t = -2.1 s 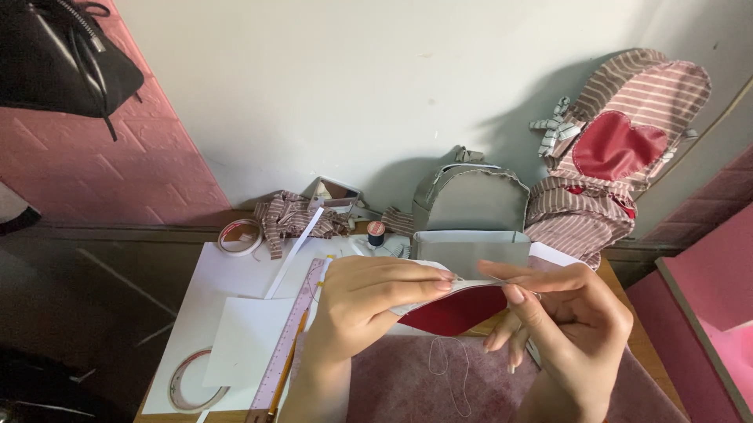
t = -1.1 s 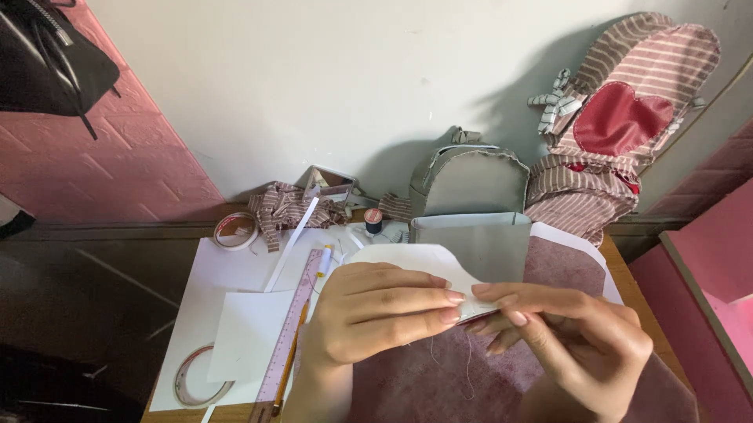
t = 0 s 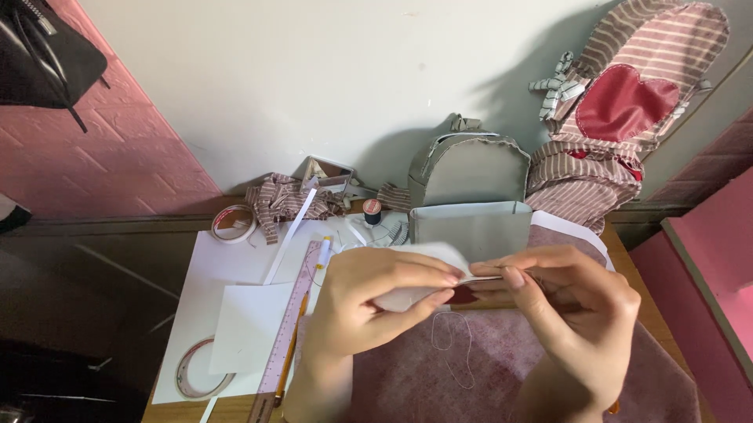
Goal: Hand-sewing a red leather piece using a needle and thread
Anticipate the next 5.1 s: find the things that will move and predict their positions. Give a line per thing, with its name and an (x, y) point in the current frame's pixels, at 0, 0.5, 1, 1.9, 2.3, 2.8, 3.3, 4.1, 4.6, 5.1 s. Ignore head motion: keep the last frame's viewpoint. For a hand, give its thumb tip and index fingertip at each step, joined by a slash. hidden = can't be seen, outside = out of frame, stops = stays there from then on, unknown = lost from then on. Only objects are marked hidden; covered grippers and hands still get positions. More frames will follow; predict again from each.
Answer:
red leather piece with white backing: (431, 280) (442, 299) (449, 289) (439, 278) (441, 285) (454, 273) (467, 275) (465, 341) (468, 293) (445, 264)
sewing needle with white thread: (487, 278) (479, 275) (481, 294) (487, 342) (482, 372) (489, 377) (492, 385) (487, 311) (481, 314) (480, 307)
left hand: (445, 289)/(452, 281) (449, 277)/(452, 272) (457, 296)/(456, 288) (458, 336)/(461, 330) (451, 356)/(459, 357) (445, 353)/(462, 356) (459, 346)/(465, 359) (461, 292)/(465, 279) (437, 287)/(428, 277) (424, 284)/(426, 290)
right hand: (507, 273)/(501, 272) (502, 277)/(489, 270) (501, 292)/(486, 290) (509, 345)/(489, 330) (520, 375)/(496, 367) (534, 387)/(505, 371) (549, 417)/(509, 376) (512, 313)/(504, 306) (512, 327)/(504, 309) (494, 307)/(488, 298)

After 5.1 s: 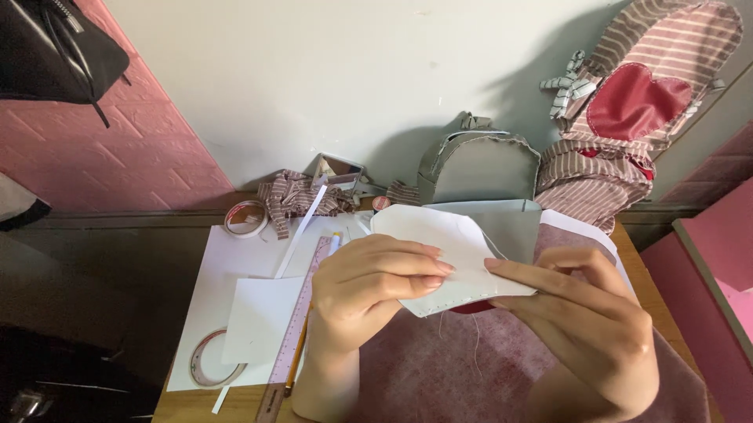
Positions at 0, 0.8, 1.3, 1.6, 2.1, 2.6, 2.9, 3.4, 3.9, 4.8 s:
red leather piece with white backing: (453, 260) (460, 285) (461, 300) (464, 279) (457, 267) (454, 267) (460, 267) (476, 264) (446, 314) (420, 270)
sewing needle with white thread: (487, 302) (486, 279) (485, 281) (503, 284) (521, 316) (501, 344) (497, 347) (493, 296) (467, 293) (476, 313)
left hand: (433, 278)/(434, 284) (434, 258)/(441, 264) (452, 268)/(459, 250) (438, 263)/(457, 257) (456, 293)/(460, 294) (448, 294)/(449, 296) (447, 291)/(452, 295) (449, 284)/(461, 279) (450, 293)/(448, 277) (429, 295)/(447, 292)
right hand: (501, 302)/(495, 294) (504, 290)/(495, 280) (505, 286)/(502, 281) (521, 289)/(516, 286) (542, 319)/(535, 308) (528, 360)/(523, 339) (521, 354)/(519, 345) (509, 304)/(511, 301) (501, 294)/(496, 292) (507, 317)/(500, 309)

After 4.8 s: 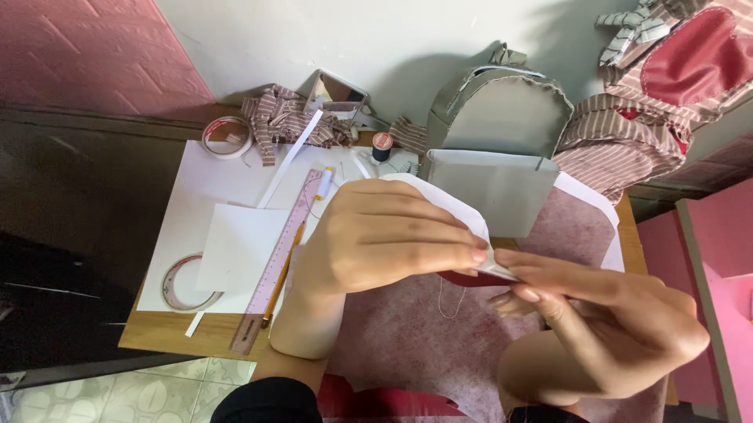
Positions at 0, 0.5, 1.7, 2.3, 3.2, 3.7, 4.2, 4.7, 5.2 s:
red leather piece with white backing: (447, 223) (453, 223) (460, 238) (462, 236) (451, 217) (461, 245) (451, 248) (449, 254) (446, 257)
sewing needle with white thread: (499, 277) (494, 313) (488, 349) (487, 346) (496, 300) (494, 217) (486, 213) (483, 214) (478, 209)
left hand: (462, 257)/(481, 254) (463, 285)/(479, 288) (466, 313)/(466, 323) (466, 309)/(469, 321) (470, 276)/(482, 272) (465, 214)/(473, 213) (456, 213)/(467, 206) stops
right hand: (535, 287)/(527, 277) (509, 328)/(521, 311) (540, 363)/(514, 345) (521, 361)/(506, 340) (537, 310)/(513, 297) (514, 216)/(504, 212) (502, 212)/(496, 208) (497, 213)/(490, 212) (489, 213)/(483, 212)

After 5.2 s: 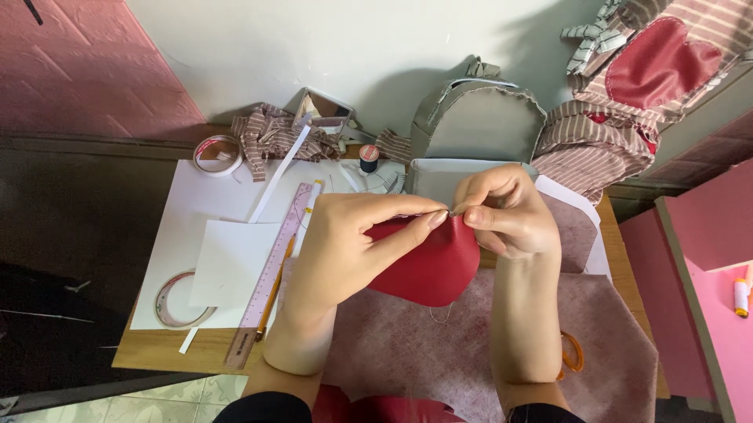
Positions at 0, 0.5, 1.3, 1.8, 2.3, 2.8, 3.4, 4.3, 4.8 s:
red leather piece with white backing: (428, 260) (425, 254) (431, 205) (444, 233) (454, 237) (453, 221) (459, 231) (465, 235) (465, 233)
sewing needle with white thread: (458, 213) (458, 204) (504, 222) (514, 315) (512, 336) (514, 332) (508, 343) (509, 332) (507, 317)
left hand: (435, 219)/(443, 209) (432, 210)/(440, 203) (439, 244)/(459, 245) (458, 303)/(468, 312) (451, 315)/(466, 329) (444, 312)/(459, 328) (454, 327)/(467, 342) (479, 321)/(488, 331) (485, 306)/(492, 315)
right hand: (468, 216)/(462, 215) (469, 200)/(455, 201) (553, 174)/(540, 199) (533, 322)/(536, 302) (537, 333)/(531, 325) (539, 351)/(536, 333) (544, 350)/(543, 338) (539, 334)/(531, 327) (536, 312)/(523, 306)

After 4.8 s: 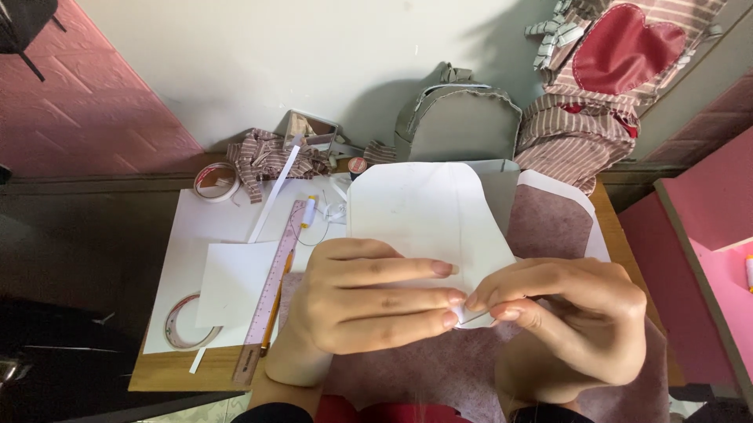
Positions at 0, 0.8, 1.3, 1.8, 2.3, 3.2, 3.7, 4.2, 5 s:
red leather piece with white backing: (426, 239) (432, 285) (426, 252) (433, 266) (422, 251) (439, 255) (430, 279) (436, 269) (427, 273)
sewing needle with white thread: (475, 317) (479, 248) (477, 265) (473, 266) (476, 316) (481, 355) (467, 258) (459, 259) (445, 223)
left hand: (445, 308)/(453, 317) (440, 252)/(451, 247) (437, 267)/(452, 260) (436, 270)/(455, 267) (445, 320)/(460, 324) (435, 350)/(449, 348) (447, 264)/(453, 259) (442, 251)/(446, 250) (425, 231)/(427, 198)
right hand: (501, 310)/(490, 305) (492, 225)/(486, 233) (489, 244)/(481, 245) (484, 245)/(476, 253) (497, 317)/(485, 304) (501, 370)/(503, 343) (471, 233)/(466, 247) (464, 233)/(466, 241) (456, 215)/(452, 220)

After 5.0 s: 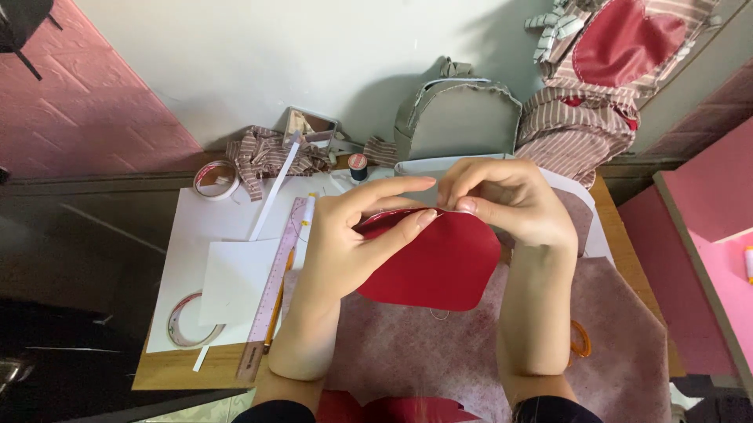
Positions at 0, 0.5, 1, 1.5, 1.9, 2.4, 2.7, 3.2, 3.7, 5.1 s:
red leather piece with white backing: (431, 261) (416, 250) (416, 249) (421, 238) (414, 245) (412, 240) (409, 232) (398, 217) (393, 214) (389, 216)
sewing needle with white thread: (447, 211) (435, 201) (422, 190) (424, 181) (423, 184) (472, 184) (480, 187) (500, 182) (518, 170) (555, 178)
left hand: (428, 218)/(429, 186) (421, 203)/(418, 166) (417, 196)/(419, 156) (418, 191)/(419, 154) (414, 191)/(411, 168) (411, 188)/(407, 173) (404, 182)/(402, 165) (387, 170)/(381, 151) (380, 166)/(372, 148) (377, 167)/(372, 150)
right hand: (459, 203)/(454, 208) (466, 180)/(448, 168) (432, 194)/(428, 185) (430, 177)/(427, 179) (430, 179)/(427, 183) (487, 180)/(485, 183) (502, 174)/(503, 173) (522, 168)/(531, 161) (538, 158)/(519, 166) (564, 173)/(628, 192)

